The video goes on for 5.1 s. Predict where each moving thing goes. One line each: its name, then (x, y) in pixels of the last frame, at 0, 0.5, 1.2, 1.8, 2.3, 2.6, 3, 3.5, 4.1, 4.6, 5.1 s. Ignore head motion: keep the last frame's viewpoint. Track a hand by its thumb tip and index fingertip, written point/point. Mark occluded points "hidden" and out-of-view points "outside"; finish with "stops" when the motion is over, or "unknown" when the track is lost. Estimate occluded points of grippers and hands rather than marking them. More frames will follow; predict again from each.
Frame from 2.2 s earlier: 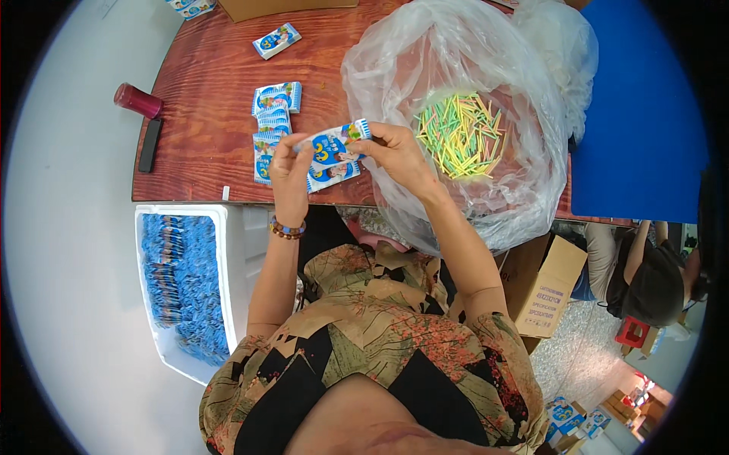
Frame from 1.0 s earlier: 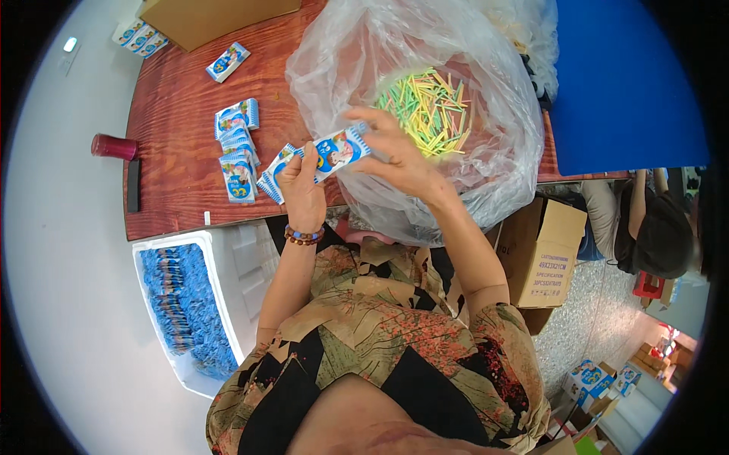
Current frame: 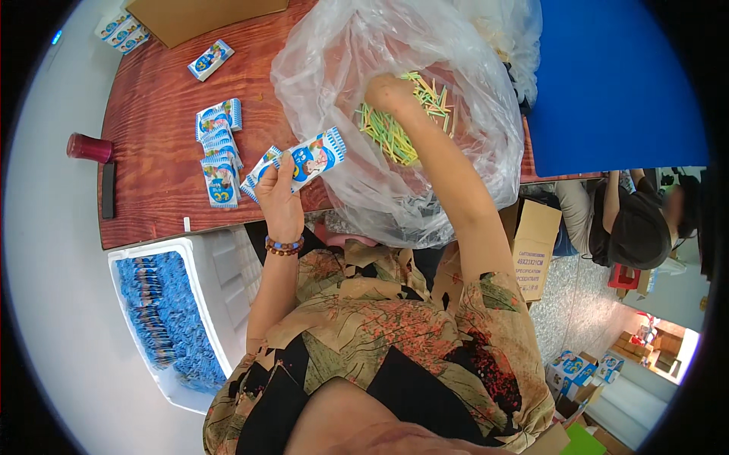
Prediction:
blue and white candy packet: (314, 157) (314, 156) (335, 142) (323, 143) (306, 145) (300, 149) (305, 152) (270, 157) (220, 185) (228, 188) (224, 190)
left hand: (284, 157)/(294, 154) (286, 158)/(293, 152) (303, 142)/(317, 146) (295, 147)/(307, 145) (280, 154)/(293, 151) (275, 159)/(285, 156) (277, 160)/(284, 157) (252, 172)/(258, 161) (210, 210)/(204, 201) (239, 201)/(218, 195) (238, 197)/(215, 190)
right hand: (373, 93)/(380, 86) (399, 95)/(398, 92) (420, 93)/(411, 88) (354, 128)/(336, 103) (416, 112)/(420, 111) (419, 120)/(421, 121) (391, 104)/(388, 90) (273, 135)/(266, 127) (222, 168)/(227, 170) (291, 161)/(290, 144) (284, 154)/(284, 143)

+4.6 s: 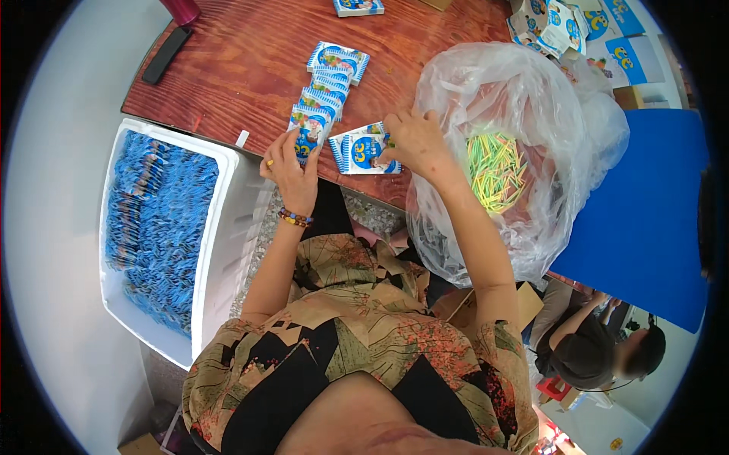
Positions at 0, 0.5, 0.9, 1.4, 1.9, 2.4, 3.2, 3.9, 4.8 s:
blue and white candy packet: (371, 154) (380, 134) (421, 153) (447, 171) (449, 176) (457, 180) (429, 159) (429, 157) (455, 162)
bunch of colored candy sticks: hidden hidden hidden hidden hidden hidden hidden (498, 154) (528, 173)
left hand: (314, 149)/(298, 131) (324, 147)/(307, 126) (397, 138)/(402, 136) (419, 152)/(424, 152) (418, 150)/(425, 154) (420, 150)/(430, 159) (395, 138)/(407, 150) (394, 138)/(406, 147) (420, 138)/(430, 152)
right hand: (386, 145)/(395, 131) (392, 137)/(397, 128) (428, 156)/(430, 146) (452, 169)/(449, 163) (455, 170)/(448, 165) (445, 200)/(450, 179) (465, 143)/(473, 147) (493, 153)/(486, 157) (536, 170)/(528, 159)

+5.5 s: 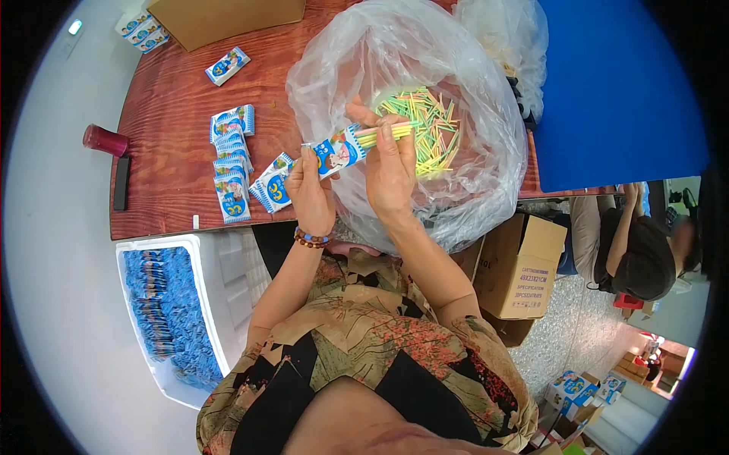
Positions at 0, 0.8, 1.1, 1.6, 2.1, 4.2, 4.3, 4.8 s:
blue and white candy packet: (335, 152) (339, 144) (334, 141) (336, 147) (337, 146) (286, 146) stops
left hand: (303, 150)/(324, 154) (305, 148)/(319, 142) (305, 141)/(323, 132) (306, 148)/(323, 141) (306, 148)/(320, 144) (287, 159)/(283, 149) (289, 164)/(282, 154) (275, 163)/(273, 153)
right hand: (388, 128)/(377, 121) (368, 126)/(358, 110) (353, 136)/(360, 101) (440, 132)/(448, 131) (443, 129)/(444, 130) (296, 140)/(296, 138) (286, 144)/(286, 143) (292, 144)/(290, 139)

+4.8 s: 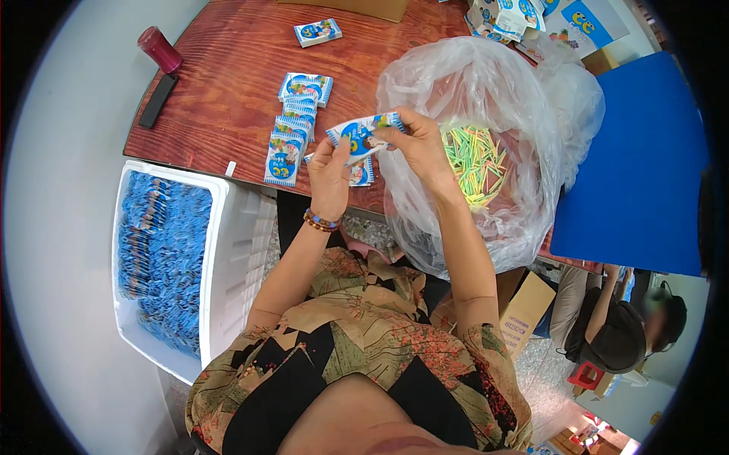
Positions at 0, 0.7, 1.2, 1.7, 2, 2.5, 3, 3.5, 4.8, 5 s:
blue and white candy packet: (364, 134) (348, 130) (286, 156) (287, 139) (290, 131) (288, 134) (286, 134) (285, 145) stops
blue and white candy packet: (357, 172) (357, 172) (357, 172) (357, 172) (347, 170) (344, 166) (342, 164) (343, 154) (404, 169) (403, 170)
left hand: (350, 143)/(350, 133) (339, 144)/(344, 136) (296, 176)/(259, 159) (301, 156)/(271, 136) (303, 148)/(270, 130) (300, 145)/(265, 130) (294, 141)/(266, 130) (325, 161)/(320, 156) (376, 152)/(378, 149) (371, 153)/(374, 151)
right hand: (377, 133)/(376, 128) (366, 133)/(363, 131) (295, 154)/(298, 145) (346, 141)/(347, 132) (361, 164)/(368, 146) (362, 149)/(365, 144) (359, 150)/(363, 144) (360, 137)/(358, 135) (404, 166)/(400, 165) (405, 164)/(400, 165)

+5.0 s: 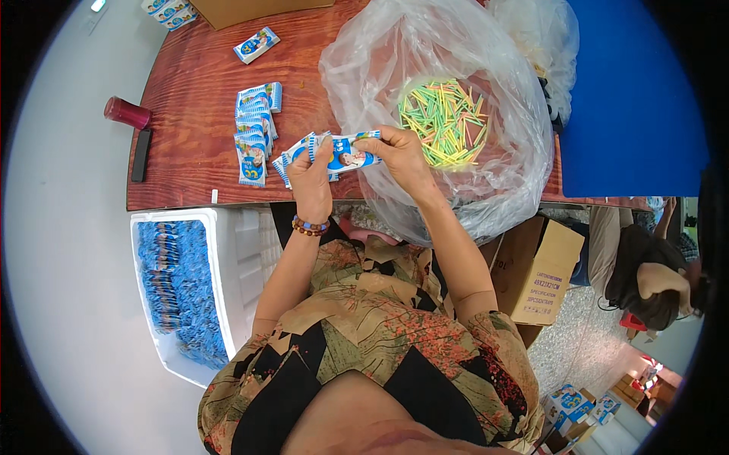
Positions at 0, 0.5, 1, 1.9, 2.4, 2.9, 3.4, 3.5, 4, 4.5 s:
blue and white candy packet: (349, 152) (351, 149) (350, 151) (347, 156) (351, 156) (348, 158) (378, 133) (381, 131) (392, 129) (406, 120)
bunch of colored candy sticks: hidden hidden hidden hidden (467, 123) (468, 118) (459, 103) (458, 100) (453, 106) (442, 108)
left hand: (326, 144)/(329, 140) (325, 140)/(338, 140) (325, 143)/(335, 144) (322, 149)/(331, 146) (327, 149)/(333, 146) (324, 151)/(332, 147) (345, 126)/(360, 133) (348, 123)/(364, 134) (367, 120)/(382, 129) (381, 111)/(396, 115)
right hand: (360, 144)/(358, 147) (374, 158)/(368, 142) (456, 121)/(457, 121) (441, 144)/(453, 134) (455, 125)/(455, 122) (459, 118)/(454, 122) (472, 93)/(461, 88) (472, 92)/(458, 85) (453, 102)/(437, 90) (454, 95)/(436, 80)

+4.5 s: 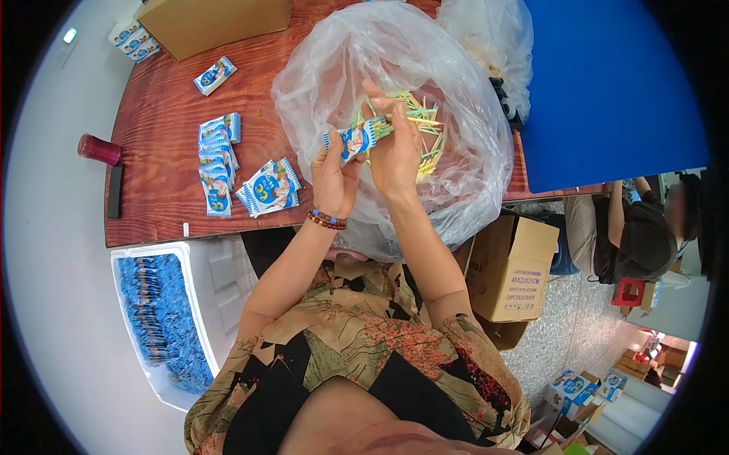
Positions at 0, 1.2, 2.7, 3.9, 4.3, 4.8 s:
blue and white candy packet: (355, 140) (239, 179) (215, 205) stops
blue and white candy packet: (270, 188) (270, 188) (260, 179) (290, 171) (296, 169) (304, 184)
left hand: (331, 134)/(346, 136) (244, 187)/(244, 177) (255, 177)/(249, 175) (268, 170)/(281, 172) (276, 169)/(289, 168) (283, 180)/(293, 181)
right hand: (398, 109)/(379, 98) (249, 157)/(247, 167) (291, 155)/(292, 149) (329, 159)/(328, 155) (323, 184)/(325, 158) (357, 171)/(349, 164)

